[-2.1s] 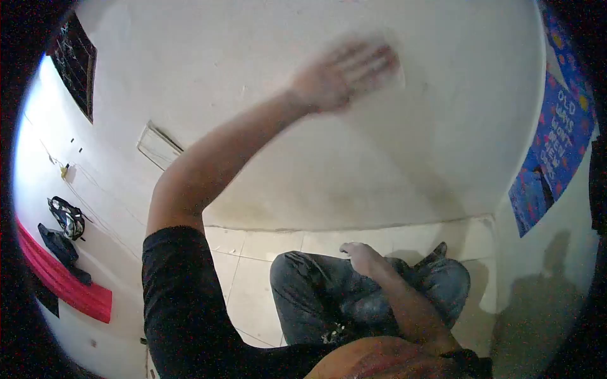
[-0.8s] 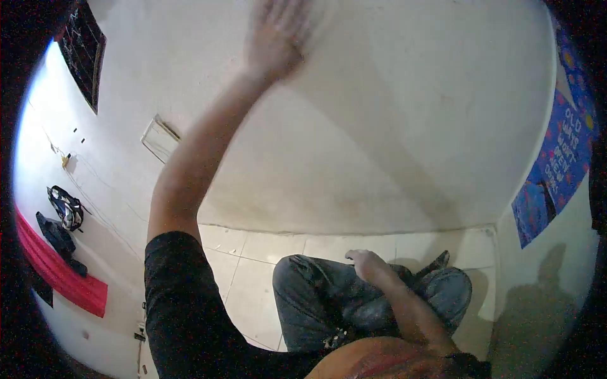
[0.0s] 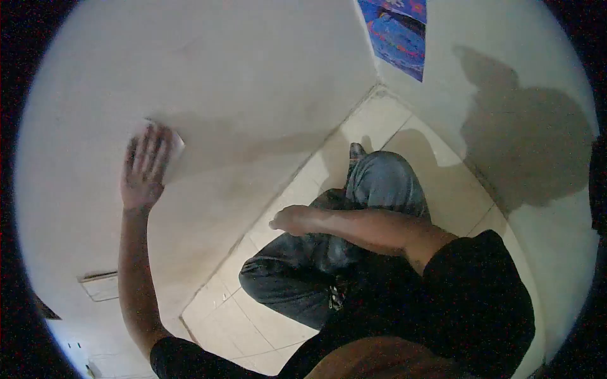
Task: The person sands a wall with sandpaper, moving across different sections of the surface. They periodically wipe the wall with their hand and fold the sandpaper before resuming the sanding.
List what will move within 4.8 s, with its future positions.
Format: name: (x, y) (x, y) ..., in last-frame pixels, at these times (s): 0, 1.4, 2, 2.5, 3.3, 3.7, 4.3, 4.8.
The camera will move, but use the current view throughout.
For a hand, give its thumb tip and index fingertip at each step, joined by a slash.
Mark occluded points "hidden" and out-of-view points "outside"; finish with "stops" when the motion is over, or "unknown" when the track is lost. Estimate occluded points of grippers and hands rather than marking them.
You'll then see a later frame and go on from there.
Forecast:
reddish-brown sandpaper sheet: (165, 147) (162, 181) (175, 199) (176, 210) (198, 216) (159, 226) stops
left hand: (146, 161)/(152, 132) (171, 184)/(155, 168) (189, 187)/(159, 185) (191, 191)/(165, 206) (204, 198)/(183, 214) (183, 210)/(163, 227) (178, 212)/(158, 228) (178, 204)/(159, 217)
right hand: (283, 227)/(280, 227) (289, 229)/(285, 229) (284, 236)/(283, 235) (277, 241)/(283, 240) (284, 236)/(285, 236) (286, 238)/(287, 239) (287, 241)/(287, 242) (290, 220)/(285, 220)

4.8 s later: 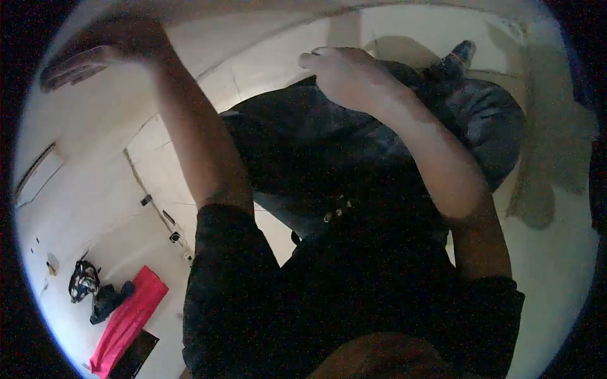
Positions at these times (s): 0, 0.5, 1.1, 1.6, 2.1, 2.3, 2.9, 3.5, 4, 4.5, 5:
reddish-brown sandpaper sheet: (76, 63) (114, 51) (163, 44) (121, 55) (148, 7) outside outside (122, 4) outside (149, 4) (147, 19)
left hand: (116, 12)/(80, 48) (173, 10)/(127, 38) (182, 12)/(140, 41) (129, 33)/(101, 65) outside/(91, 28) outside outside outside/(94, 18) outside outside/(120, 15) (144, 4)/(102, 33)
right hand: (323, 70)/(310, 65) (323, 73)/(310, 68) (321, 75)/(311, 71) (314, 77)/(307, 73) (317, 63)/(312, 58) (313, 59)/(309, 54) (312, 65)/(310, 59) (325, 59)/(328, 53) (317, 53)/(308, 52) (311, 46)/(303, 40) (328, 1)/outside

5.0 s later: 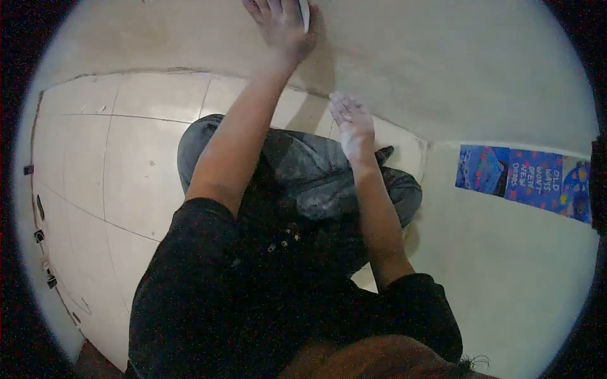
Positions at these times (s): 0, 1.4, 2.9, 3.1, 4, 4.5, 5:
reddish-brown sandpaper sheet: (298, 11) (306, 13) outside (323, 17) (278, 9) outside outside
left hand: outside (326, 24)/outside (337, 11)/outside (331, 22)/outside (304, 16)/outside outside outside
right hand: (355, 105)/(348, 96) (364, 104)/(352, 106) (353, 109)/(353, 102) (351, 107)/(349, 99) (342, 107)/(339, 99) stops

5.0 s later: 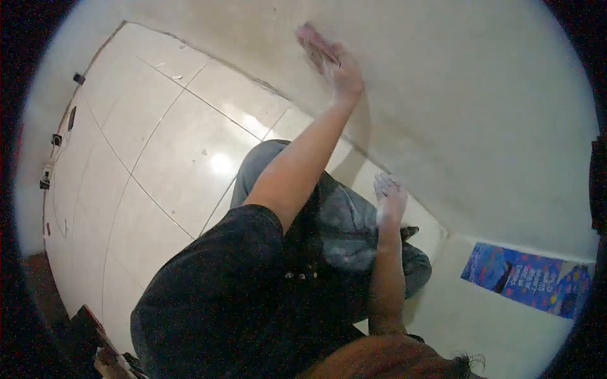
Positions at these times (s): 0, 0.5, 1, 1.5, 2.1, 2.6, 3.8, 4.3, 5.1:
reddish-brown sandpaper sheet: (320, 45) (284, 41) (282, 47) (285, 59) hidden hidden hidden (385, 168) (430, 229)
left hand: (333, 39)/(302, 27) (294, 27)/(273, 32) (289, 31)/(273, 31) (288, 49)/(293, 51) (325, 82)/(312, 76) (334, 95)/(327, 87) (349, 103)/(346, 98) (380, 154)/(393, 166) (307, 153)/(292, 143)
right hand: (386, 183)/(390, 177) (384, 178)/(387, 174) (383, 180)/(386, 173) (381, 178)/(386, 173) (383, 180)/(386, 174) (383, 179)/(387, 174) (383, 177)/(384, 176) (395, 175)/(371, 166) (445, 236)/(439, 225)

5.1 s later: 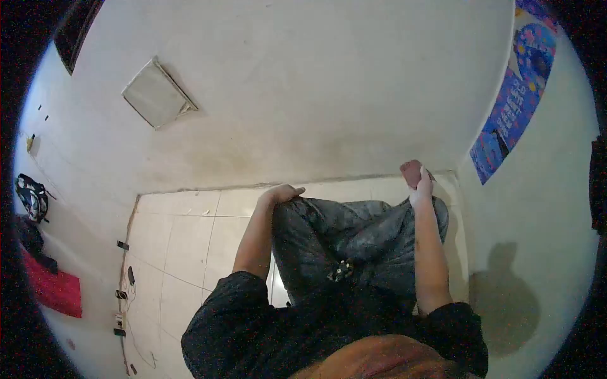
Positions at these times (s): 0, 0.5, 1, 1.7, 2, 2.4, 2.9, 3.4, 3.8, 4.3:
reddish-brown sandpaper sheet: (414, 172) (404, 172) (400, 171) (400, 169) (397, 165) (411, 176) (406, 166) (412, 166) (460, 54) outside
left hand: (303, 193)/(295, 196) (304, 191)/(294, 193) (290, 178)/(296, 190) unknown
right hand: (424, 166)/(419, 165) (415, 164)/(412, 162) (410, 163)/(407, 162) (403, 159)/(400, 158) (394, 159)/(391, 165) (409, 170)/(403, 174) (406, 159)/(405, 158) (408, 165)/(418, 159) (447, 57)/(459, 38) outside

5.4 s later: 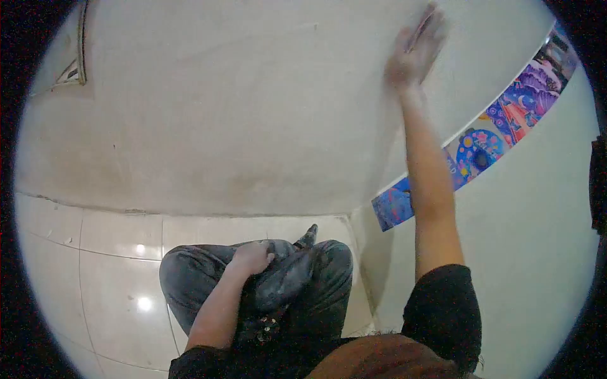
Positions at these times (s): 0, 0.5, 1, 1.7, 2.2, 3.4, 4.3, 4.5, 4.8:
reddish-brown sandpaper sheet: (421, 28) (461, 22) (385, 125) (444, 114) (460, 82) (499, 87) (491, 84) (452, 108) (414, 140)
right hand: (401, 28)/(432, 10) (439, 18)/(468, 9) (368, 127)/(391, 110) (430, 99)/(444, 99) (440, 64)/(465, 61) (487, 59)/(506, 57) (469, 65)/(489, 62) (426, 101)/(445, 90) (393, 122)/(412, 109)

